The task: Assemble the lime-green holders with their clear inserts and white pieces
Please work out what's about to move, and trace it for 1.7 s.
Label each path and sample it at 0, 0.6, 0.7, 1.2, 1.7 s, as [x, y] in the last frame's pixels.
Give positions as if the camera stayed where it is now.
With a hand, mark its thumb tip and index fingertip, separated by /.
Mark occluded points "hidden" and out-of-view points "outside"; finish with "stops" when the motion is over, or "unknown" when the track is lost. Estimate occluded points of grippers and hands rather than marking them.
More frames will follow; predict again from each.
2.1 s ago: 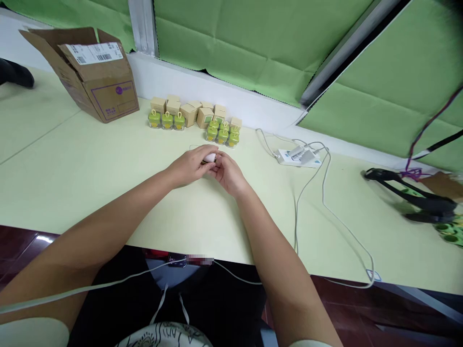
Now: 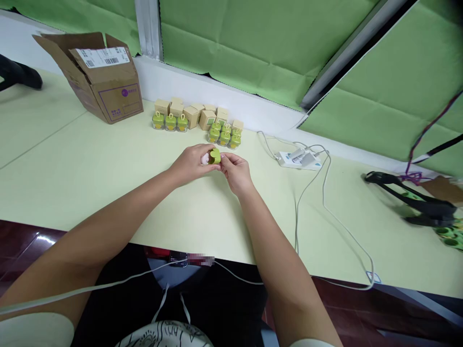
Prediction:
left hand: [221, 168]/[216, 158] [212, 158]/[215, 147] [211, 158]/[215, 148] [211, 160]/[216, 152] [209, 162]/[215, 153]

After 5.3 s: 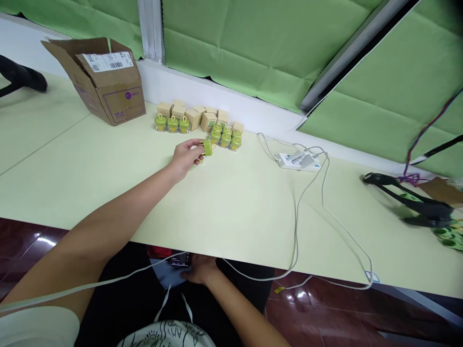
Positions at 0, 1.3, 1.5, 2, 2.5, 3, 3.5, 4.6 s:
lime-green holder lid: [208, 147] [218, 163] [222, 161] [221, 165] [221, 167] [218, 170] [220, 165] [222, 167]
white round piece: [194, 148] [202, 158] [202, 162] [202, 170] [202, 172] [200, 156] [212, 156] [229, 158]
small yellow loop pin: hidden [211, 163] [213, 165] [211, 171] [211, 172] [206, 176] stops
left hand: [208, 148]/[205, 143] [209, 163]/[210, 157] [209, 166]/[212, 166] [204, 174]/[205, 179] [209, 175]/[209, 178] [213, 156]/[207, 162] [216, 154]/[215, 149] [215, 173]/[218, 175]
right hand: [171, 278]/[178, 267] [214, 172]/[215, 158] [218, 169]/[218, 155] [214, 169]/[218, 161] [212, 171]/[216, 163] [222, 157]/[220, 161] [208, 162]/[212, 153] [228, 152]/[231, 156]

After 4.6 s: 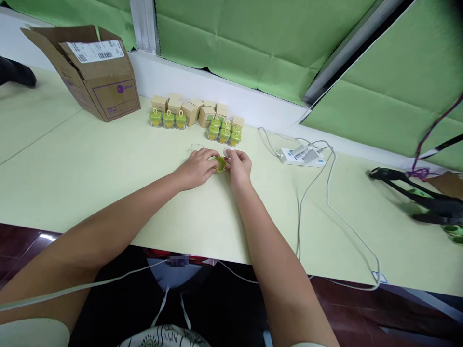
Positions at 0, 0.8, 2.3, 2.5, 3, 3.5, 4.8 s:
lime-green holder lid: [220, 164] [203, 149] [208, 149] [209, 146] [208, 144] [207, 145] [204, 145]
white round piece: [227, 154] [215, 150] [215, 151] [217, 149] [215, 148] [213, 148] [211, 147]
left hand: [212, 170]/[216, 172] [203, 156]/[211, 142] [214, 158]/[217, 136] [215, 152]/[217, 135] [213, 146]/[214, 135] [213, 146]/[214, 135] [210, 143]/[212, 138]
right hand: [226, 148]/[230, 152] [216, 151]/[218, 145] [213, 150]/[216, 147] [214, 150]/[217, 145] [213, 150]/[215, 143] [211, 150]/[216, 146] [214, 148]/[219, 145]

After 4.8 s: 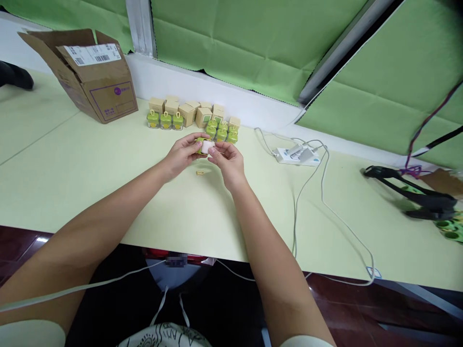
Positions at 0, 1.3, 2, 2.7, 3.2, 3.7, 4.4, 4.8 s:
lime-green holder lid: [200, 146] [203, 154] [206, 149] [191, 144] [190, 143] [190, 144] [197, 149] [202, 153]
white round piece: [208, 147] [207, 158] [214, 150] [219, 166] hidden hidden hidden hidden
small yellow loop pin: [201, 173] [201, 173] [201, 173] [201, 173] [200, 172] [216, 152] [206, 148] hidden
left hand: [206, 143]/[208, 138] [202, 159]/[209, 157] [213, 152]/[214, 147] [197, 127]/[194, 138] [194, 123]/[193, 139] [195, 123]/[195, 141] [203, 132]/[205, 144] [210, 143]/[207, 148]
right hand: [210, 148]/[215, 146] [205, 165]/[202, 152] [206, 155]/[214, 149] [213, 167]/[213, 157] [205, 174]/[200, 177] [214, 153]/[210, 151] [206, 148]/[207, 148] [204, 147]/[208, 154]

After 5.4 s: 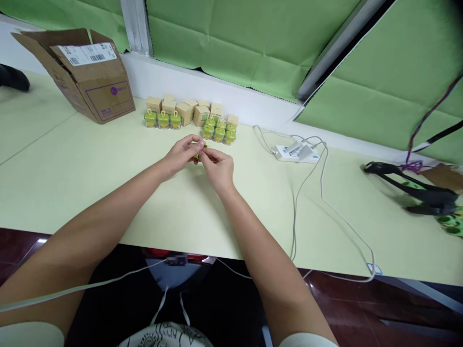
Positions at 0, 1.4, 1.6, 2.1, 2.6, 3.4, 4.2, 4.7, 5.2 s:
lime-green holder lid: [199, 153] [201, 155] [204, 152] [204, 153] [204, 155] [196, 142] [200, 143] stops
white round piece: hidden hidden hidden hidden hidden [216, 165] [211, 146] [209, 144] [207, 148]
left hand: [208, 143]/[204, 146] [210, 145]/[208, 147] [210, 142]/[210, 147] [209, 142]/[209, 141] [209, 144]/[208, 145] [199, 125]/[194, 141] [207, 142]/[203, 138] [209, 145]/[203, 138] [209, 145]/[203, 141]
right hand: [199, 151]/[195, 152] [199, 148]/[203, 154] [200, 148]/[213, 152] [198, 148]/[203, 151] [197, 153]/[202, 154] [216, 173]/[214, 162] [208, 146]/[215, 142] [208, 146]/[211, 140] [203, 149]/[206, 142]

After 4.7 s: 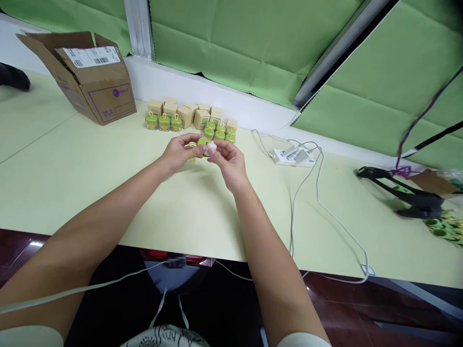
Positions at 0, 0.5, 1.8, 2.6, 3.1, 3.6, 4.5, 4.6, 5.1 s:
lime-green holder lid: [202, 145] [202, 147] [200, 148] [199, 148] [199, 154] [200, 151] [200, 153] [200, 152] [201, 147]
white round piece: [211, 147] [208, 150] [208, 148] [207, 150] [205, 154] [205, 156] [205, 154] [205, 154] hidden
left hand: [211, 149]/[205, 141] [210, 148]/[204, 144] [207, 144]/[205, 144] [206, 143]/[204, 143] [207, 142]/[208, 149] [211, 158]/[213, 152] [216, 160]/[217, 150] [215, 158]/[217, 145] [211, 153]/[208, 144]
right hand: [209, 149]/[212, 144] [205, 152]/[207, 145] [204, 149]/[209, 143] [203, 154]/[206, 141] [199, 162]/[204, 151] [206, 164]/[202, 150] [204, 162]/[202, 148] [206, 162]/[202, 148] [203, 159]/[206, 142]

